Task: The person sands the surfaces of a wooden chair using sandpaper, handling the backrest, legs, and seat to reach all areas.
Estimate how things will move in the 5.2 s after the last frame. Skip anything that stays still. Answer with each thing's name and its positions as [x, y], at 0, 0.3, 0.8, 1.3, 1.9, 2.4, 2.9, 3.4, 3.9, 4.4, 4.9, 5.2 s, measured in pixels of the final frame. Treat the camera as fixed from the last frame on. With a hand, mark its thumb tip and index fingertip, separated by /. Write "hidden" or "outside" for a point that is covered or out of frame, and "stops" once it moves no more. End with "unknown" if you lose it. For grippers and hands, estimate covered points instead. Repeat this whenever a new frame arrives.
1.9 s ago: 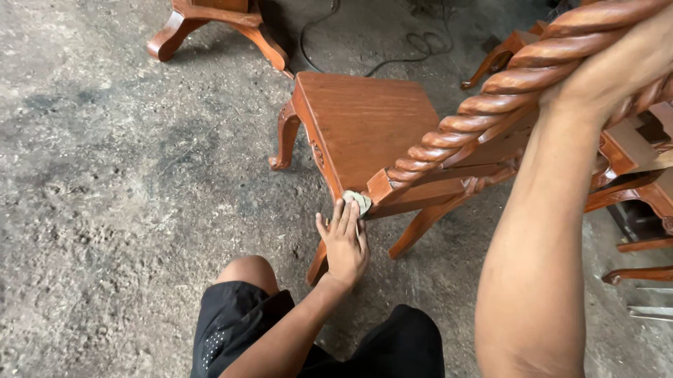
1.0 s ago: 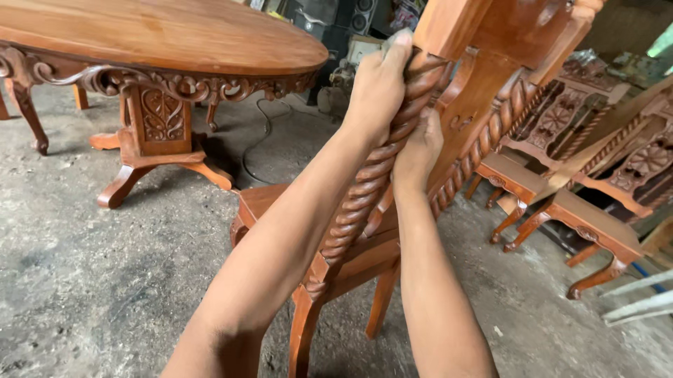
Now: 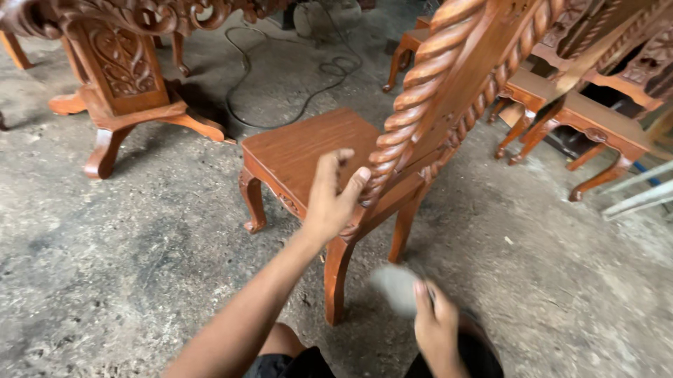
carved wooden chair with twisted posts: [363, 163] [329, 174] [335, 173] [353, 174] [337, 165] [341, 169] [344, 165] [350, 163] [322, 163] [312, 162] [320, 157] [359, 172]
gray folded sandpaper: [396, 288] [378, 309] [242, 224] [315, 233] [333, 244] [318, 278] [315, 282] [321, 301] [302, 288] [247, 136] [239, 147] [266, 200]
left hand: [369, 178]/[359, 168] [344, 235]/[332, 203] [236, 236]/[227, 221] [325, 245]/[310, 230] [351, 255]/[338, 243] [326, 280]/[316, 273] [320, 285]/[314, 278] [318, 295]/[324, 300] [306, 282]/[302, 283] [250, 135]/[245, 137] [247, 151]/[232, 150] [267, 218]/[253, 195]
right hand: [419, 287]/[420, 279] [397, 301]/[396, 297] [362, 226]/[368, 213] [347, 253]/[349, 214] [353, 241]/[326, 195] [359, 244]/[330, 191] [359, 243]/[334, 192] [363, 248]/[338, 201] [346, 221]/[360, 201] [329, 159]/[379, 157] [383, 159]/[412, 143] [446, 165]/[459, 159]

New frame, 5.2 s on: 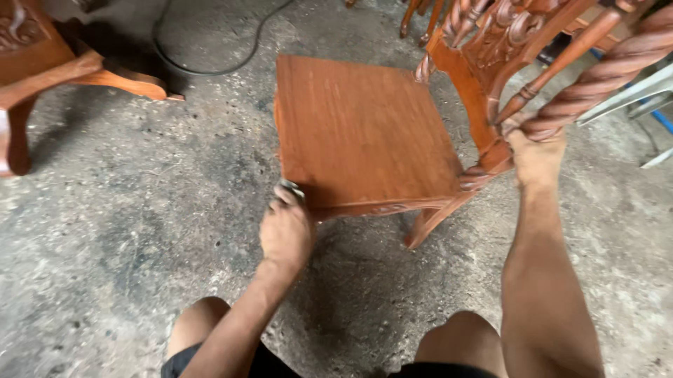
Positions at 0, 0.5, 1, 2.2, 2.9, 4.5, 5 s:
carved wooden chair with twisted posts: [394, 136] [447, 148] [436, 145] [421, 70] [414, 65] hidden hidden
gray folded sandpaper: [291, 190] [369, 232] hidden [460, 99] [350, 187] [346, 225] [325, 220]
left hand: [297, 212]/[274, 186] [342, 222]/[354, 223] [368, 231]/[362, 176] [378, 57]/[353, 36] [380, 53]/[353, 31] unknown
right hand: [509, 122]/[526, 113] [376, 248]/[375, 232] [601, 114]/[610, 100] [435, 107]/[442, 86] [349, 187]/[346, 172] [345, 230]/[345, 228] [326, 233]/[319, 221]

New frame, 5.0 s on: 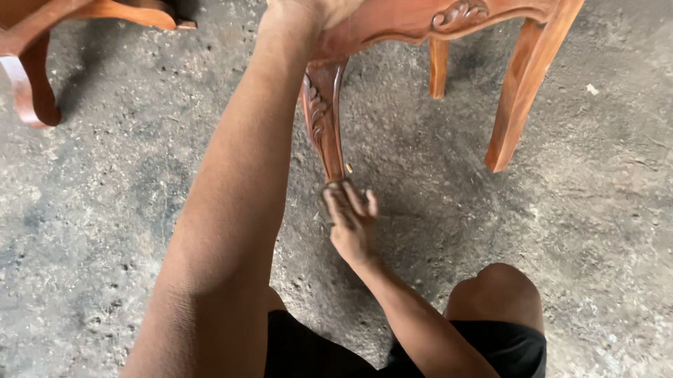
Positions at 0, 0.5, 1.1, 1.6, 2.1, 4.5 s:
carved wooden chair with twisted posts: hidden [441, 7] [420, 1] outside outside outside
gray folded sandpaper: [336, 191] [327, 226] [530, 36] [511, 148] [485, 146] [449, 156]
right hand: [338, 206]/[329, 193] [345, 217]/[338, 223] [509, 60]/[510, 31] [510, 147]/[517, 136] [513, 145]/[509, 135] [454, 180]/[444, 175]

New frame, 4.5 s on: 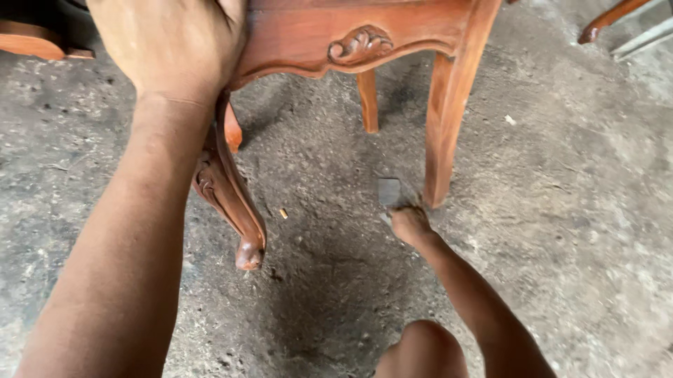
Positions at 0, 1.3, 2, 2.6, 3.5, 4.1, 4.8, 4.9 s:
carved wooden chair with twisted posts: [352, 31] [364, 107] [373, 111] [373, 111] [373, 111] [377, 107] [365, 113] [368, 112]
gray folded sandpaper: [391, 193] [431, 195] [278, 377] outside outside [248, 292] [193, 292] [197, 288]
left hand: outside/[191, 3] [272, 299]/[272, 263] outside/[266, 374] outside outside [247, 322]/[244, 289] [192, 305]/[189, 275] [197, 298]/[195, 271]
right hand: [398, 219]/[388, 213] [452, 179]/[461, 173] [290, 348]/[286, 342] [297, 345]/[300, 346] outside [282, 189]/[295, 149] [263, 187]/[279, 148] [262, 185]/[280, 145]

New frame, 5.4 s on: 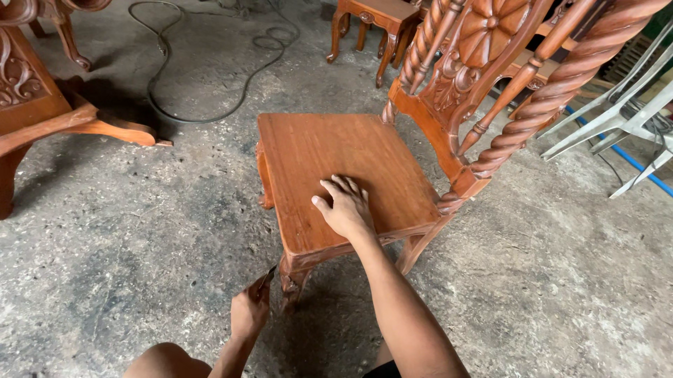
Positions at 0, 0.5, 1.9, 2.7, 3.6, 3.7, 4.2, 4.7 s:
carved wooden chair with twisted posts: [368, 173] [370, 174] [377, 170] [370, 185] [396, 181] [396, 181] [373, 177] [374, 180]
gray folded sandpaper: [268, 278] [272, 279] [267, 282] hidden [366, 315] [353, 316] [419, 230] [478, 220]
left hand: [266, 282]/[267, 274] [272, 284]/[273, 274] [268, 286]/[270, 281] [265, 212]/[279, 206] [358, 301]/[360, 299] [349, 308]/[352, 312] [271, 206]/[263, 202] [326, 258]/[303, 227]
right hand: [316, 198]/[325, 180] [324, 201]/[331, 183] [328, 200]/[335, 182] [380, 246]/[390, 239] [500, 219]/[510, 207] [445, 279]/[443, 256] [418, 239]/[418, 234] [455, 218]/[458, 212]

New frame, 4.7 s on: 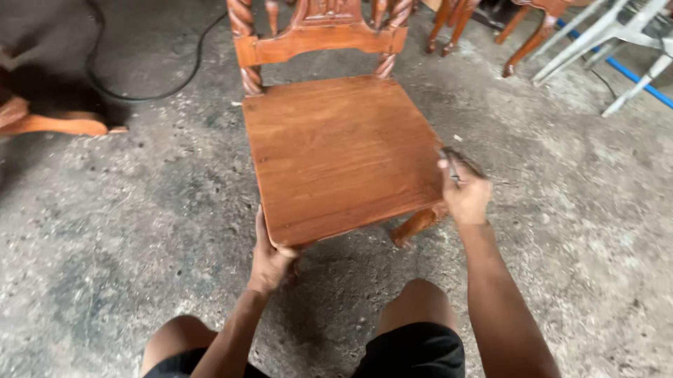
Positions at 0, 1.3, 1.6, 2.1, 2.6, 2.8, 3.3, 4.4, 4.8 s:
carved wooden chair with twisted posts: [336, 136] [342, 120] [330, 128] [331, 136] [336, 128] [340, 128] [354, 123] [329, 59] [339, 64]
gray folded sandpaper: [456, 165] [305, 204] [441, 161] [437, 154] [395, 167] [447, 169] [452, 160] [412, 94] [293, 114]
left hand: [292, 235]/[263, 203] [305, 235]/[271, 203] [311, 242]/[260, 207] [312, 243]/[262, 206] [311, 238]/[263, 203] [307, 245]/[254, 208] [336, 219]/[326, 175] [311, 67]/[282, 39] [313, 54]/[271, 33]
right hand: [431, 167]/[434, 159] [284, 228]/[293, 226] [421, 174]/[419, 177] [373, 181]/[365, 176] [384, 184]/[382, 190] [433, 177]/[431, 164] [439, 162]/[439, 151] [389, 112]/[396, 93] [276, 142]/[278, 123]

